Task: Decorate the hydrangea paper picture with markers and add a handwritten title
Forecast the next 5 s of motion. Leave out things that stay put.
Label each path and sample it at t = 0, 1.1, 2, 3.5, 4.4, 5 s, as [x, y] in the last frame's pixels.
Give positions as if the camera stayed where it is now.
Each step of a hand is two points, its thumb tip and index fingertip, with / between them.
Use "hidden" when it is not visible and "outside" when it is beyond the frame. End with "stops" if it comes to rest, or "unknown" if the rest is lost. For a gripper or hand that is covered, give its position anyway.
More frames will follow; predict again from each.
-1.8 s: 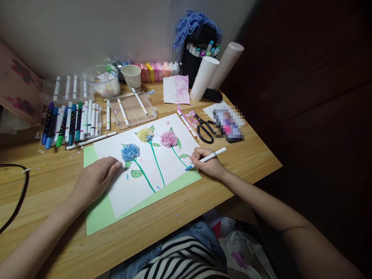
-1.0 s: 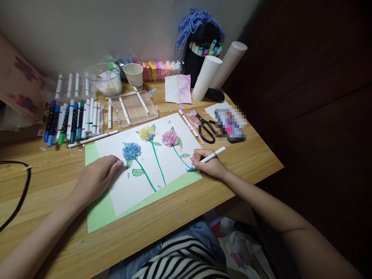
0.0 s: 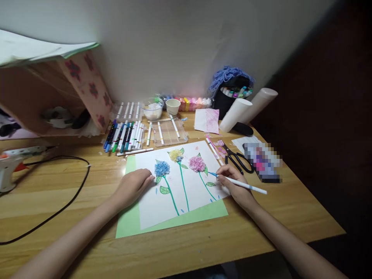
white marker with blue tip: [238, 183] [197, 180] [197, 181] [213, 187] [209, 188] [216, 184]
right hand: [218, 176]/[219, 176] [184, 175]/[186, 177] [184, 176]/[186, 179] [196, 183]/[199, 186] [195, 185]/[198, 187] [201, 179]/[204, 181]

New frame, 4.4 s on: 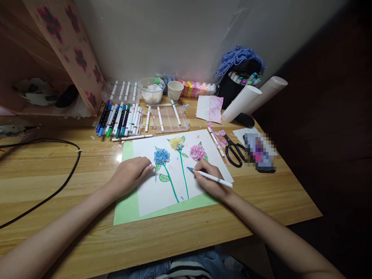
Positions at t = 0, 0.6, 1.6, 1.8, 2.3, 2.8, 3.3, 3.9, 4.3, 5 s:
white paper with hydrangea picture: [176, 170] [176, 170] [180, 166] [170, 160] [166, 155] stops
white marker with blue tip: [210, 177] [218, 173] [238, 162] [230, 165] [208, 155] [228, 145] [212, 138] stops
left hand: [153, 166]/[146, 173] [152, 167]/[146, 173] [143, 153]/[143, 157] [129, 147]/[132, 151] [126, 146]/[129, 150] stops
right hand: [196, 173]/[199, 176] [203, 168]/[206, 170] [224, 155]/[221, 155] [219, 156]/[212, 152] [205, 149]/[196, 143] [215, 137]/[206, 137] [195, 135]/[201, 142] stops

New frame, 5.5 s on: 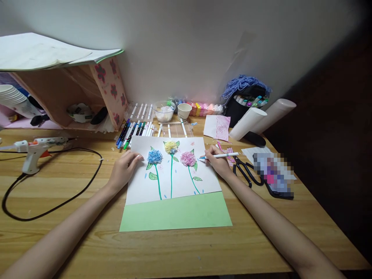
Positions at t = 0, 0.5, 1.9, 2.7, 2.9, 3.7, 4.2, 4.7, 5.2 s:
white marker with blue tip: [219, 156] [213, 168] [206, 171] [149, 208] [145, 215] [145, 215] [146, 213] [152, 196] [157, 190]
left hand: [140, 157]/[142, 161] [141, 157]/[142, 160] [141, 157]/[143, 160] [139, 157]/[142, 162] [139, 157]/[142, 163] [140, 157]/[143, 163] [140, 157]/[143, 162] [131, 157]/[134, 161] [151, 173]/[151, 176]
right hand: [205, 150]/[210, 158] [192, 165]/[200, 173] [190, 168]/[198, 176] [155, 202]/[157, 202] [157, 205]/[157, 206] [157, 205]/[156, 206] [157, 204]/[156, 206] [164, 184]/[160, 180] [165, 177]/[159, 175]

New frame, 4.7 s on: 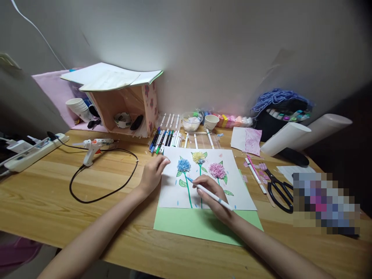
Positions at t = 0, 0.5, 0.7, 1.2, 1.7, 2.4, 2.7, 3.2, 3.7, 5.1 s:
white paper with hydrangea picture: [201, 177] [201, 177] [201, 177] [201, 177] [191, 180] [200, 178] [201, 176] [201, 157] [224, 134] [199, 155]
white marker with blue tip: [210, 194] [206, 188] [207, 191] [239, 216] [253, 178] stops
left hand: [167, 160]/[168, 164] [183, 178]/[182, 181] [186, 186]/[183, 190] [220, 202]/[211, 209] [164, 162]/[158, 163] [173, 162]/[168, 166] [172, 161]/[168, 167] [168, 143]/[165, 148] [186, 127]/[185, 132] [173, 158]/[170, 157]
right hand: [198, 190]/[194, 185] [198, 183]/[192, 180] [199, 187]/[192, 188] [235, 217]/[224, 211] [261, 179]/[248, 172] [258, 165]/[257, 167] [254, 165]/[252, 164] [253, 167]/[243, 172] [267, 162]/[257, 163] [243, 171]/[241, 171]

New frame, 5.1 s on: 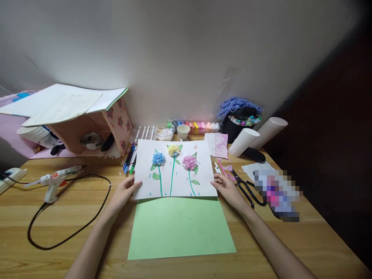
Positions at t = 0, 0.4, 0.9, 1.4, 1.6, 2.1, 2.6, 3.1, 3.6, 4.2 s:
white paper with hydrangea picture: [174, 168] [174, 174] [173, 180] [179, 192] stops
white marker with peach tip: [219, 168] [219, 168] [219, 168] [219, 168] [221, 176] [217, 211] [217, 208] [184, 200] [178, 197] [178, 196]
white marker cap: hidden hidden hidden hidden hidden [197, 213] [187, 220] [186, 227] [182, 224] [182, 223]
left hand: [143, 181]/[144, 177] [142, 182]/[141, 182] [144, 193]/[139, 195] [148, 201]/[141, 211] [144, 191]/[135, 205] [202, 218]/[197, 216] [189, 222]/[191, 219] [187, 230]/[183, 230] [185, 224]/[184, 227] [185, 223]/[184, 226]
right hand: [210, 181]/[210, 180] [216, 178]/[214, 176] [223, 180]/[229, 180] [227, 177]/[229, 181] [224, 181]/[228, 182] [202, 206]/[205, 208] [205, 204]/[204, 200] [179, 199]/[179, 197] [177, 197]/[178, 196] [177, 196]/[178, 195]

